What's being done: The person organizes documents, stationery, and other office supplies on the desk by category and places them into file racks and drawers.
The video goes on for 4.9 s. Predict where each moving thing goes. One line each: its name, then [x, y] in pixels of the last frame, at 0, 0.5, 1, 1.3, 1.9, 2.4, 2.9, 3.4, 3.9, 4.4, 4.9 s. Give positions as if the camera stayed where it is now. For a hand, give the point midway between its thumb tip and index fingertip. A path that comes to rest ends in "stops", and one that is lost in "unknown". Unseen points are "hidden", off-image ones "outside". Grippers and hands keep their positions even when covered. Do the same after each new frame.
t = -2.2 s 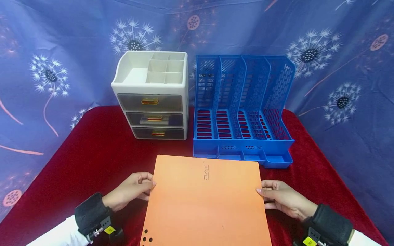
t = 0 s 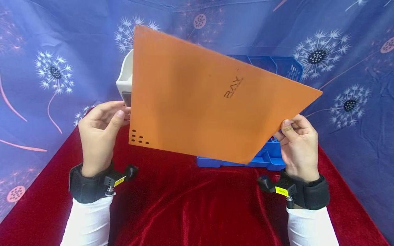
orange document folder: [207, 113] [212, 73] [199, 76] [186, 87] [202, 122] [211, 125] [212, 122] [201, 105] [177, 73] [187, 74] [195, 86]
left hand: [125, 107] [160, 120] [167, 123] [153, 115] [158, 120] [166, 131] [172, 135] [164, 131] [159, 116] [182, 104] [195, 107]
right hand: [289, 117] [290, 119] [274, 121] [260, 120] [258, 125] [266, 124] [268, 111] [265, 112] [259, 117] stops

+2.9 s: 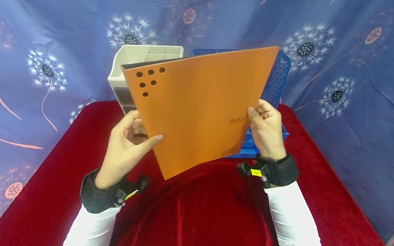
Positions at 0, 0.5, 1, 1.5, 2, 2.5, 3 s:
orange document folder: [199, 114] [187, 97] [162, 67] [174, 68] [184, 81] [191, 84] [194, 86]
left hand: [160, 127] [151, 123] [146, 109] [171, 98] [184, 101] [195, 106] [199, 106]
right hand: [253, 103] [252, 104] [246, 109] [241, 110] [243, 110] [239, 113] [240, 113]

